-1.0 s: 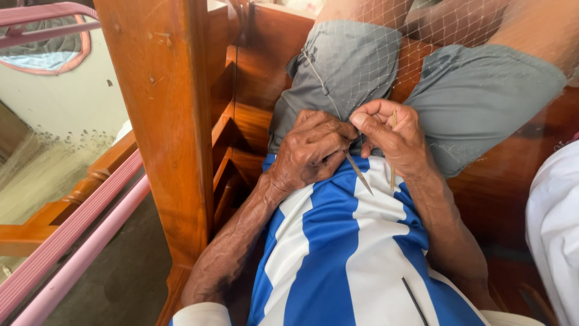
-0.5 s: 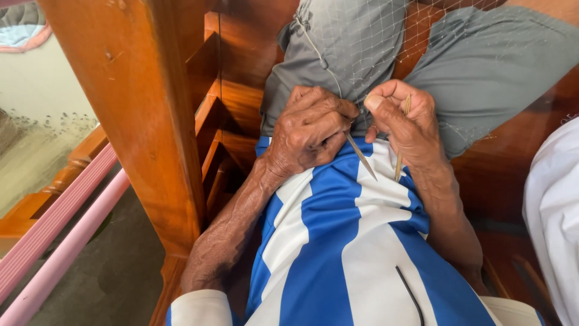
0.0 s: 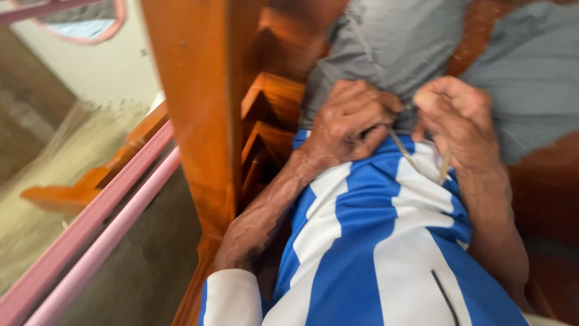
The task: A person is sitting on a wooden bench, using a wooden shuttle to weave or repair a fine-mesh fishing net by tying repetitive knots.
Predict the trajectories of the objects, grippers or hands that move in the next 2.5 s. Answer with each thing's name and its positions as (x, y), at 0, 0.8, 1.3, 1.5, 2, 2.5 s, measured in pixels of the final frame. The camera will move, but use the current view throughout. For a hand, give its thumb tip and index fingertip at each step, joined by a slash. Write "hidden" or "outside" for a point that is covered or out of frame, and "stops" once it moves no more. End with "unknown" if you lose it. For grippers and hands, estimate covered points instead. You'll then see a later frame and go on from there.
small metal scissors: (397, 143) (380, 138) (371, 135) (375, 131) (332, 124) (330, 88)
wooden netting shuttle: (449, 149) (455, 138) (456, 135) (458, 134) (456, 135) (461, 134)
fine-mesh fishing net: (425, 36) (439, 37) (439, 36) (442, 32) (440, 33) (443, 37)
left hand: (394, 117)/(394, 128) (387, 101)/(387, 99) (357, 159)/(361, 146) (360, 162)/(360, 148) (341, 152)/(322, 120) (334, 112)/(325, 107)

